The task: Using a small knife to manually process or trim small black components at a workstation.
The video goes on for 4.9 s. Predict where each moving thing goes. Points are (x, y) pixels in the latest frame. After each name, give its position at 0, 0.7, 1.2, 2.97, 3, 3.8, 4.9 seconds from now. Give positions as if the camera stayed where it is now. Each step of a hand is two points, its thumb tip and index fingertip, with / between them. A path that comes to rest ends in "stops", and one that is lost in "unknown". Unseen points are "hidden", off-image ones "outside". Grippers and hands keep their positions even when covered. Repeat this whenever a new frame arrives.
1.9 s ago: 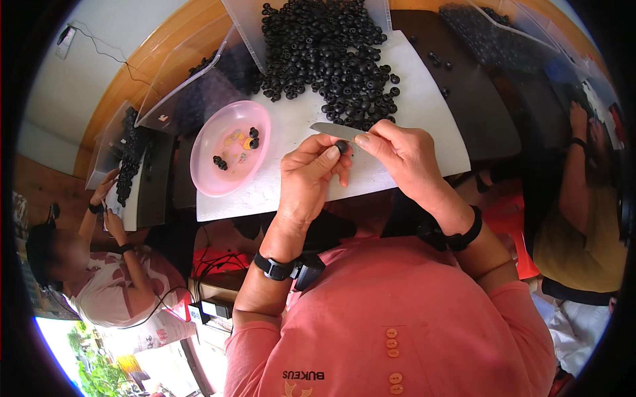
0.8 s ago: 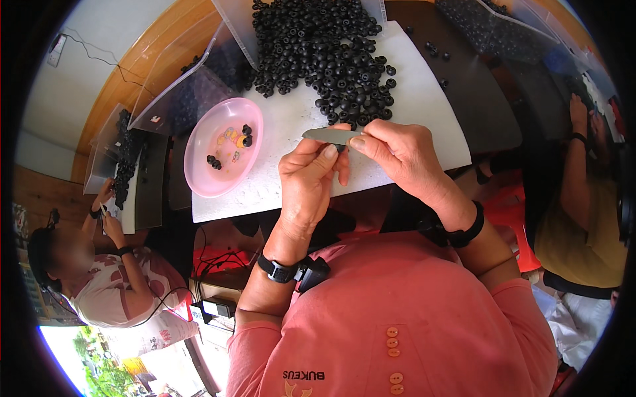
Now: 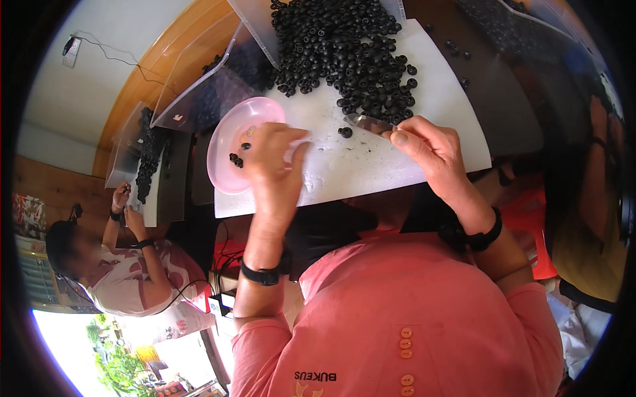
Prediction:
small knife: (374, 125) (365, 120) (357, 127) (364, 127) (365, 126) (387, 115) (397, 146)
small black ring component: (345, 132) (347, 133) (352, 141) (362, 146) (363, 146) (253, 141) (234, 166)
left hand: (305, 148)/(304, 137) (347, 141)/(351, 128) (345, 143)/(354, 132) (358, 147)/(365, 131) (358, 147)/(365, 130) (253, 145)/(252, 128) (353, 120)/(347, 111)
right hand: (394, 133)/(397, 144) (386, 129)/(397, 143) (377, 133)/(395, 145) (379, 139)/(399, 149) (381, 137)/(400, 147) (406, 126)/(402, 136) (417, 152)/(430, 154)

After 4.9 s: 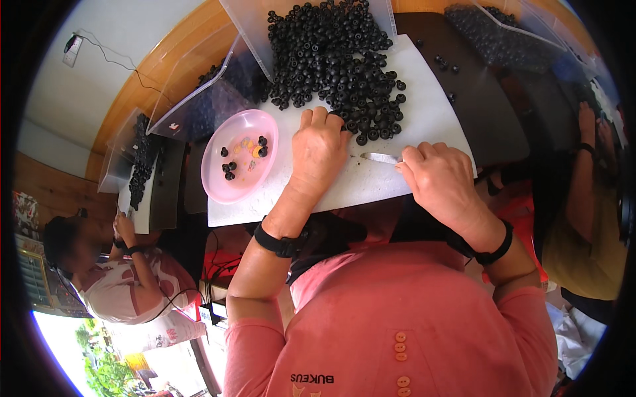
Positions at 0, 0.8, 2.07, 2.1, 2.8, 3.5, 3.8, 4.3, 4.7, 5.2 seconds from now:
small knife: (386, 159) (349, 136) (400, 115) (401, 114) (399, 128) (386, 128) (385, 128) (377, 129) (354, 133) (350, 137)
small black ring component: (344, 127) (333, 144) hidden hidden (233, 185) stops
small black ring component: hidden hidden hidden hidden (320, 141) (318, 138) (324, 145) (326, 141) (334, 145) (341, 151)
left hand: (343, 134)/(339, 124) (324, 146)/(331, 136) (252, 146)/(247, 133) (255, 144)/(249, 130) (322, 150)/(328, 132) (323, 142)/(318, 135) (322, 160)/(322, 148) (327, 147)/(325, 138) (329, 144)/(335, 140) (334, 154)/(341, 145)
right hand: (405, 164)/(417, 166) (365, 140)/(369, 138) (410, 125)/(397, 120) (410, 125)/(397, 120) (412, 138)/(397, 126) (398, 142)/(391, 130) (398, 143)/(391, 130) (394, 144)/(388, 131) (372, 143)/(374, 136) (368, 143)/(376, 146)

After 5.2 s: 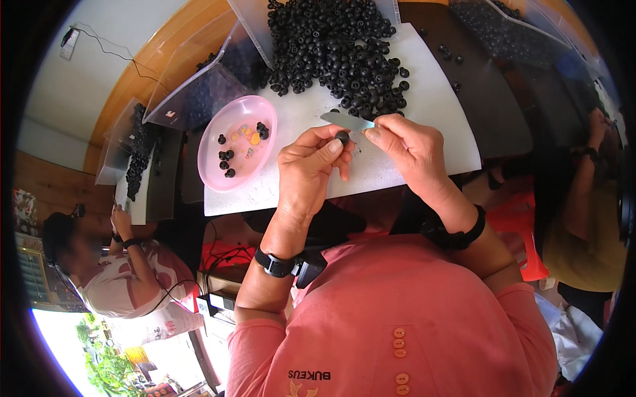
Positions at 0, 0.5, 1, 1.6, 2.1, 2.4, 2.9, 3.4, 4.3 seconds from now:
small knife: (352, 123) (348, 128) (348, 131) (348, 131) (348, 133) (354, 127) (374, 112) (369, 114) (353, 123)
small black ring component: (334, 112) (334, 112) (334, 112) (334, 112) (334, 112) (334, 112) (334, 112) (334, 111) (350, 134)
left hand: (335, 140)/(343, 131) (335, 142)/(341, 134) (339, 142)/(344, 134) (339, 142)/(346, 131) (343, 142)/(350, 124) (340, 139)/(347, 125) (292, 130)/(291, 118) (325, 121)/(325, 116) (339, 137)/(347, 130)
right hand: (370, 129)/(379, 133) (366, 131)/(380, 141) (366, 133)/(380, 143) (365, 135)/(381, 143) (366, 135)/(386, 146) (374, 131)/(380, 139) (394, 124)/(387, 131) (390, 125)/(387, 133) (371, 127)/(384, 141)

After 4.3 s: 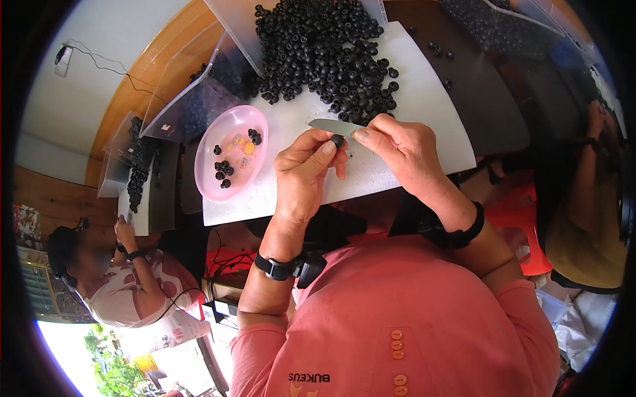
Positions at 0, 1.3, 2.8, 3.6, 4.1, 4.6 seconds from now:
small knife: (342, 128) (342, 135) (369, 121) (345, 127) (341, 131) (342, 134)
small black ring component: (354, 130) (354, 130) (354, 130) (336, 142) (342, 144) (345, 146)
left hand: (329, 143)/(337, 135) (338, 144)/(347, 127) (327, 147)/(319, 140) (332, 146)/(337, 137) (336, 146)/(341, 138) (339, 146)/(344, 137)
right hand: (360, 131)/(375, 144) (359, 139)/(378, 148) (388, 129)/(381, 137) (364, 130)/(377, 143) (359, 132)/(380, 146) (359, 135)/(381, 148)

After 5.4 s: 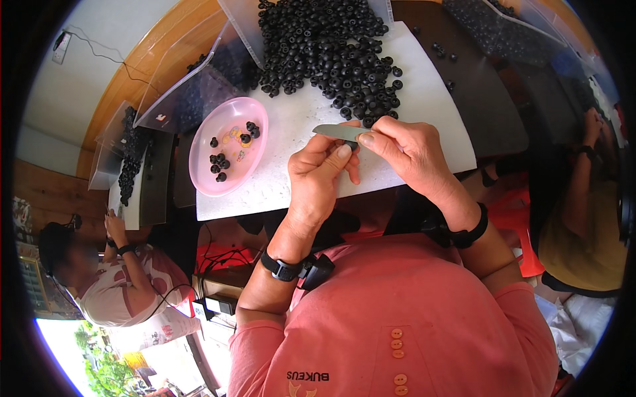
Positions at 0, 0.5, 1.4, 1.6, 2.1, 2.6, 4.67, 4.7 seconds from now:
small knife: (346, 133) (343, 138) (347, 131) (346, 133) (402, 110) (405, 109) (348, 122) (348, 122)
small black ring component: (352, 145) (348, 147) (350, 142) (349, 144) (254, 130) (221, 143) stops
small black ring component: hidden hidden hidden hidden hidden (343, 113) (348, 135) (348, 135)
left hand: (348, 147)/(353, 127) (349, 145)/(356, 127) (348, 146)/(355, 122) (349, 146)/(356, 125) (250, 138)/(250, 119) (346, 121)/(338, 111) (342, 138)/(348, 132) (343, 138)/(348, 131)
right hand: (365, 134)/(384, 146) (363, 138)/(383, 149) (366, 135)/(384, 145) (365, 136)/(385, 147) (413, 118)/(404, 137) (416, 120)/(402, 135) (366, 127)/(385, 144) (366, 127)/(385, 144)

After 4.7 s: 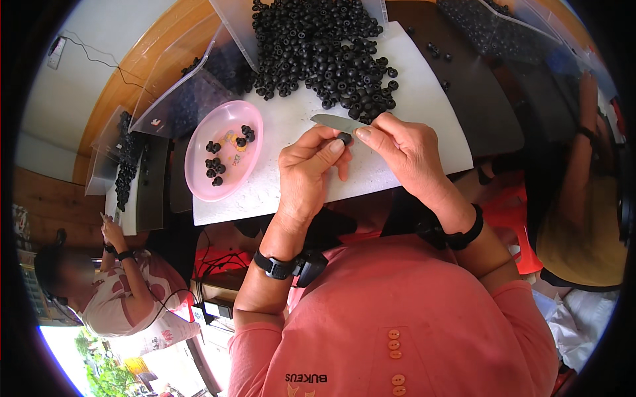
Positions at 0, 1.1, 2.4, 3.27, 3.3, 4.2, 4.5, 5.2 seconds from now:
small knife: (344, 124) (344, 127) hidden (341, 140) (342, 140) (348, 131) stops
left hand: (338, 141)/(344, 134) (339, 141)/(342, 134) (339, 142)/(348, 123) (339, 142)/(348, 128) (339, 142)/(349, 129) (340, 143)/(350, 122) stops

